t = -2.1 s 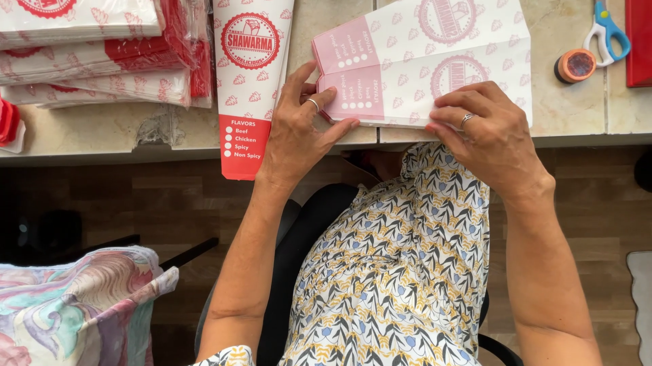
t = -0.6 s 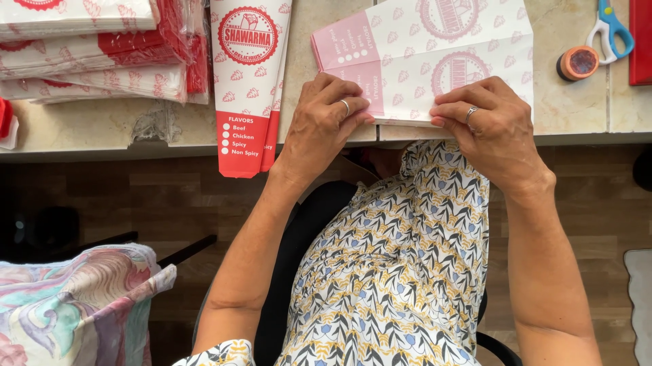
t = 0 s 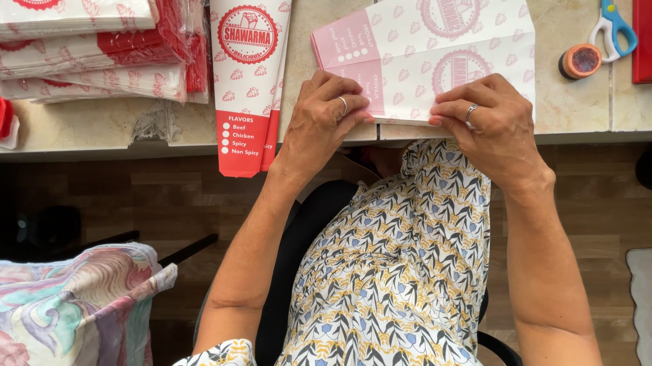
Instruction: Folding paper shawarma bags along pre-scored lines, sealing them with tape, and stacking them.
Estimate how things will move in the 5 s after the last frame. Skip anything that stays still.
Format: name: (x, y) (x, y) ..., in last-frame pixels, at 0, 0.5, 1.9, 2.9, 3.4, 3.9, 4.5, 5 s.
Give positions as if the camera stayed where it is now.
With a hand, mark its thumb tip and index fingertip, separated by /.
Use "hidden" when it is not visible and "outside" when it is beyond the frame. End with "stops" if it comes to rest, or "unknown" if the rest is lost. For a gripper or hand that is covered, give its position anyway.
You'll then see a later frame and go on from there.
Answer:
left hand: (373, 115)/(368, 101) (374, 115)/(367, 103) (345, 104)/(331, 101) (343, 93)/(313, 84) (354, 126)/(366, 106) (402, 152)/(395, 106) (392, 172)/(407, 106) (391, 167)/(414, 105)
right hand: (428, 111)/(435, 110) (430, 107)/(438, 108) (387, 106)/(394, 107) (389, 108)/(396, 103) (417, 109)/(428, 102) (427, 110)/(436, 104) (470, 111)/(478, 105) (477, 115)/(498, 112)

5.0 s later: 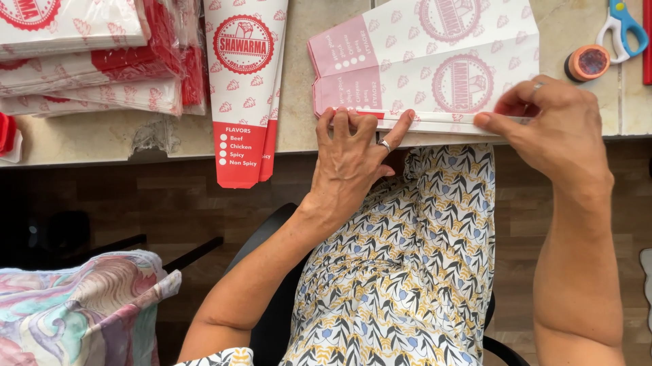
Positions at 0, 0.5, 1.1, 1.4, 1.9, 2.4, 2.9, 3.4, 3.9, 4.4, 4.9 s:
orange tape roll: (588, 63) (588, 63) (582, 64) (431, 118) (434, 120) (418, 114) (380, 109) (419, 123) (372, 112) (328, 102) (288, 93)
left hand: (390, 174)/(411, 113) (388, 172)/(411, 115) (392, 171)/(412, 115) (391, 166)/(415, 112) (390, 152)/(415, 112) (397, 159)/(402, 106) (403, 152)/(394, 105) (432, 137)/(421, 117) (377, 117)/(380, 108) (292, 119)/(307, 78) (394, 140)/(397, 128)
right hand: (477, 121)/(500, 118) (491, 114)/(515, 105) (570, 68)/(585, 57) (419, 128)/(424, 106) (425, 128)/(427, 112) (406, 122)/(412, 101) (373, 114)/(400, 68) (423, 128)/(427, 119) (417, 131)/(422, 116) (416, 120)/(424, 118) (419, 106)/(436, 118)

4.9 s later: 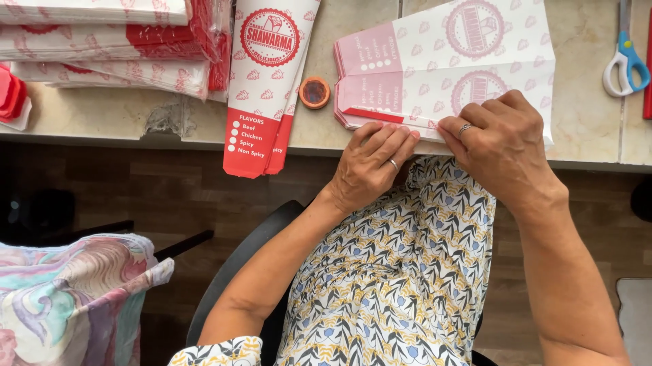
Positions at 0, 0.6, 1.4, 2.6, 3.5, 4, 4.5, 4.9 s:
orange tape roll: (314, 93) (314, 93) (314, 93) (314, 93) (314, 93) (314, 93) (308, 87) (423, 68)
red and white paper shawarma bag: (448, 69) (442, 65) (454, 89) (460, 91) (458, 93) (455, 94) stops
left hand: (413, 146)/(417, 135) (429, 138)/(422, 108) (423, 136)/(422, 109) (380, 91)/(386, 97) (381, 97)/(389, 113) (443, 164)/(444, 107) (390, 85)/(404, 39) (386, 143)/(446, 111)
right hand: (438, 117)/(453, 130) (450, 1)/outside (432, 109)/(438, 112) (501, 125)/(505, 128) (516, 128)/(515, 132) (511, 139)/(492, 132) (326, 88)/(314, 92) (417, 80)/(414, 61)

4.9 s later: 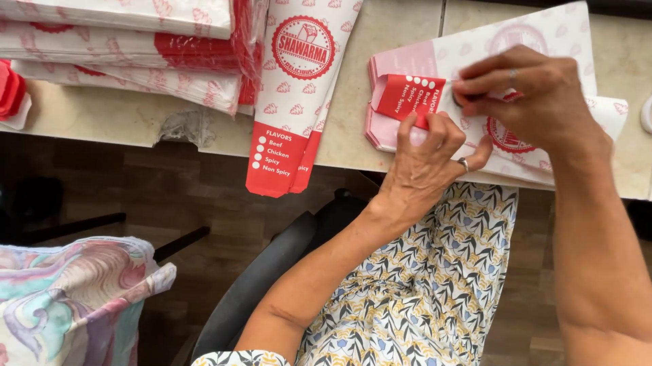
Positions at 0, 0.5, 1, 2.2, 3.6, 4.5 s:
orange tape roll: (469, 94) (515, 92) (389, 94) (633, 133) (638, 124) (648, 130)
red and white paper shawarma bag: (494, 120) (493, 120) (491, 124) (496, 116) (306, 88) (306, 69)
left hand: (415, 163)/(486, 139) (420, 161)/(487, 138) (431, 162)/(482, 151) (425, 147)/(494, 135) (263, 128)/(267, 113) (355, 143)/(264, 111)
right hand: (458, 104)/(459, 85) (508, 106)/(507, 84) (377, 102)/(370, 88) (619, 132)/(635, 121) (617, 126)/(636, 119) (623, 130)/(634, 124)

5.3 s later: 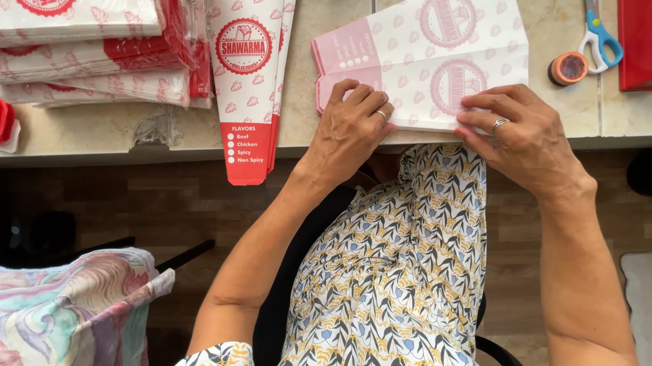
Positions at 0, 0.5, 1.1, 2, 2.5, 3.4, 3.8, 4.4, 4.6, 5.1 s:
right hand: (457, 125)/(460, 116) (462, 120)/(460, 115) (461, 115)/(466, 113) (407, 123)/(413, 116) (407, 124)/(414, 116) (408, 123)/(412, 116) (408, 125)/(412, 115) (411, 120)/(413, 114) (411, 117)/(414, 114) (401, 115)/(411, 114)

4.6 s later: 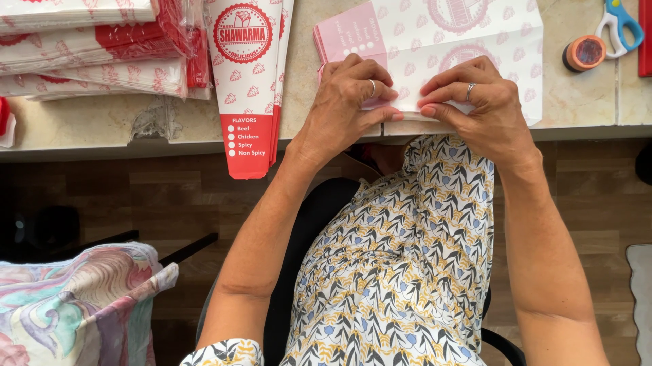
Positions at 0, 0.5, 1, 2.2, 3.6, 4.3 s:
left hand: (403, 117)/(396, 101) (404, 119)/(389, 96) (365, 111)/(354, 95) (355, 108)/(347, 95) (343, 92)/(337, 93) (361, 113)/(368, 94)
right hand: (418, 106)/(422, 104) (408, 104)/(418, 103) (407, 108)/(415, 106) (392, 100)/(400, 102) (395, 101)/(402, 96) (406, 102)/(425, 94)

